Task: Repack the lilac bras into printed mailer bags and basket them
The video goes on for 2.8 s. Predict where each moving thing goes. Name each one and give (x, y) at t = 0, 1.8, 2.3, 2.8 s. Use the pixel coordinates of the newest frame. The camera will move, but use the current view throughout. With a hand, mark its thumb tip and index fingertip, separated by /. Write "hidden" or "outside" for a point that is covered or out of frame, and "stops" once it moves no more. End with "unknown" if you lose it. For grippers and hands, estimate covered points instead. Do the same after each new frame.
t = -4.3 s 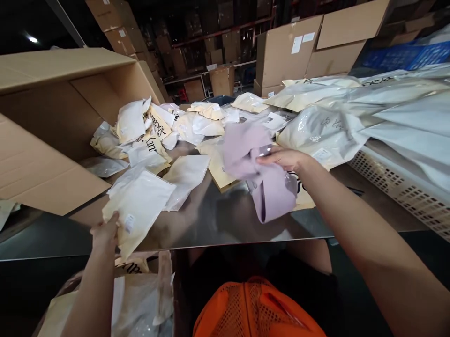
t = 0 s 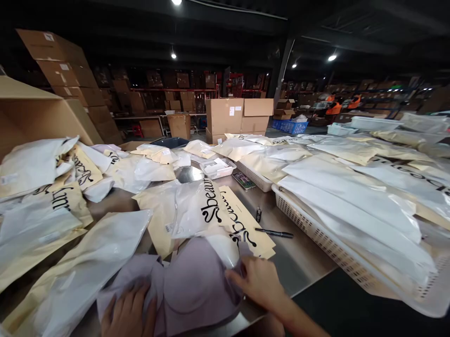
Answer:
lilac bra: (176, 290) (183, 328) (174, 325) (166, 321)
left hand: (151, 298)/(149, 284) outside unknown
right hand: (230, 266)/(242, 270) (281, 261)/(273, 255) unknown

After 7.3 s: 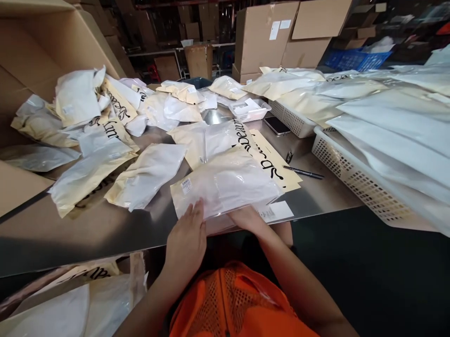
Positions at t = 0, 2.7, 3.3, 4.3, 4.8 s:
cream and clear mailer bag: (225, 185) (359, 80) hidden hidden hidden
cream and clear mailer bag: (146, 175) (146, 175) (146, 175) (132, 219) (159, 224)
right hand: (229, 204)/(226, 205) outside/(449, 32) (245, 206)/(243, 196) (187, 225)/(195, 236) (216, 230)/(225, 244)

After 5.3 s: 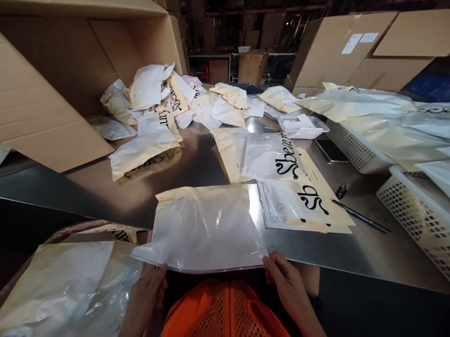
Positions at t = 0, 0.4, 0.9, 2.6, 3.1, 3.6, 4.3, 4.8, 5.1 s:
cream and clear mailer bag: (207, 227) (219, 227) (224, 226) (225, 223) (219, 239) stops
lilac bra: hidden hidden hidden hidden (227, 200) (227, 223) (234, 224) stops
clear plastic bra cup insert: hidden hidden hidden hidden (222, 198) (246, 213) (221, 235) (203, 236) (198, 246)
left hand: (167, 265)/(156, 285) (142, 254)/(142, 264) (204, 250)/(203, 256) (216, 243)/(222, 222) (176, 233)/(185, 238) (155, 232)/(155, 231) (187, 235)/(190, 226) (173, 223)/(161, 217) (164, 229)/(151, 225)
right hand: (264, 255)/(272, 275) (282, 253)/(277, 261) (260, 236)/(262, 253) unknown

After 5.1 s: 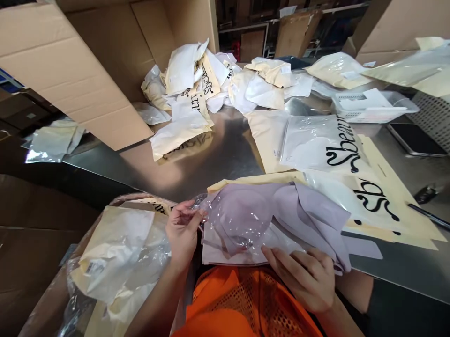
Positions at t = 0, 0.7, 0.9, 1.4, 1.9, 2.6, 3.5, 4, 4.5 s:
clear plastic bra cup insert: (236, 229) (236, 228) (235, 225) (240, 230) (251, 244) (252, 245) (256, 256) (255, 257) (315, 300)
left hand: (204, 208)/(192, 203) (209, 206)/(200, 206) (205, 206)/(197, 205) (206, 212)/(200, 204) (215, 219)/(211, 211) (218, 218)/(215, 213) (221, 235)/(221, 228) (220, 236)/(221, 228) (204, 230)/(203, 224)
right hand: (281, 258)/(266, 251) (278, 257)/(263, 254) (283, 255)/(267, 249) (290, 261)/(276, 252) (293, 245)/(278, 243) (299, 243)/(282, 244) (295, 251)/(286, 251) (293, 252)/(286, 258) (339, 288)/(331, 289)

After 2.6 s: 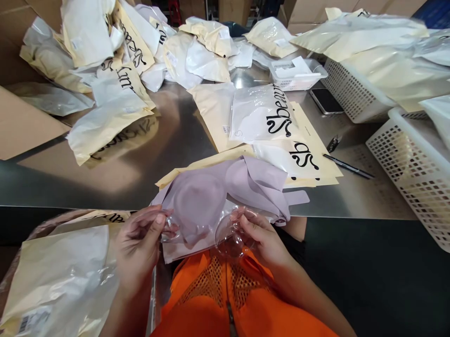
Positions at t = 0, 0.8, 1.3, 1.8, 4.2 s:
lilac bra: (224, 192) (224, 192) (224, 192) (224, 192) (236, 198)
clear plastic bra cup insert: (202, 231) (210, 239) (210, 239) (260, 258) (233, 199)
left hand: (162, 215)/(159, 210) (173, 230)/(173, 223) (172, 232)/(172, 223) (151, 232)/(153, 225) (173, 186)/(169, 193)
right hand: (242, 214)/(232, 219) (244, 221)/(238, 222) (242, 222)/(238, 228) (276, 241)/(272, 243) (362, 122)/(347, 123)

